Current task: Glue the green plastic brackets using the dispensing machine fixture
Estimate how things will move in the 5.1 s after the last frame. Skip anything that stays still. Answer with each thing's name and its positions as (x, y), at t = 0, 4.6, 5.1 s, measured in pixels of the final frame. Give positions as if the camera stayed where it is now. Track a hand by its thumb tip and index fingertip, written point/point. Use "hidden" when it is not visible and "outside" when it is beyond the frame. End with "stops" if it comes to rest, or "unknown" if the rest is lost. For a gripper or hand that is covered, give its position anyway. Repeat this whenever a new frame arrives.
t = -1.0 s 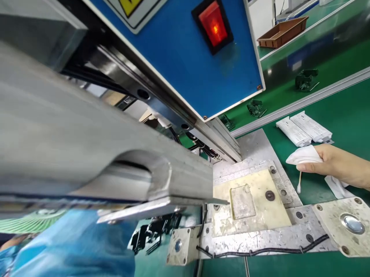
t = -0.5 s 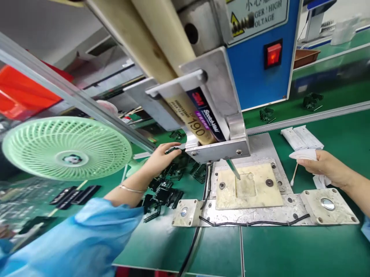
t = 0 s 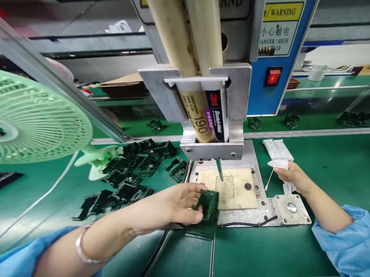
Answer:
white wiping cloth: (280, 165) (276, 177) (276, 178)
wooden cotton swab: (269, 179) (276, 166) (276, 166)
green plastic bracket: (206, 213) hidden (233, 176)
right hand: (273, 168)/(270, 167) (278, 191)/(271, 185) (281, 193)/(272, 186)

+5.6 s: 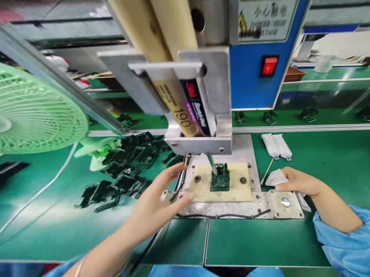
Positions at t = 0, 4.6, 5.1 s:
white wiping cloth: (277, 178) (288, 158) (286, 158)
right hand: (276, 190)/(275, 191) (277, 155)/(287, 170) (278, 156)/(288, 169)

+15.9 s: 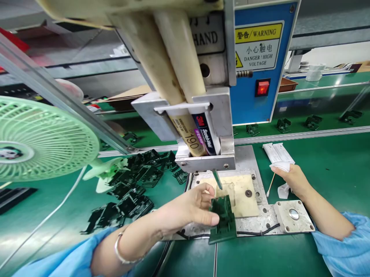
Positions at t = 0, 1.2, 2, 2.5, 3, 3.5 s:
white wiping cloth: (281, 167) (282, 194) (278, 193) stops
right hand: (271, 168)/(271, 168) (290, 222)/(292, 208) (279, 214)/(287, 205) stops

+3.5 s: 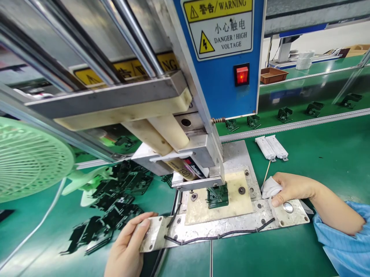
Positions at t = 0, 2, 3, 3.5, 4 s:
white wiping cloth: (271, 188) (271, 187) (272, 187) (262, 229) outside
green plastic bracket: (218, 195) (218, 195) (202, 253) outside outside
left hand: (149, 216)/(151, 215) (146, 218)/(134, 210) (209, 237)/(210, 225) outside/(188, 265) outside/(187, 272)

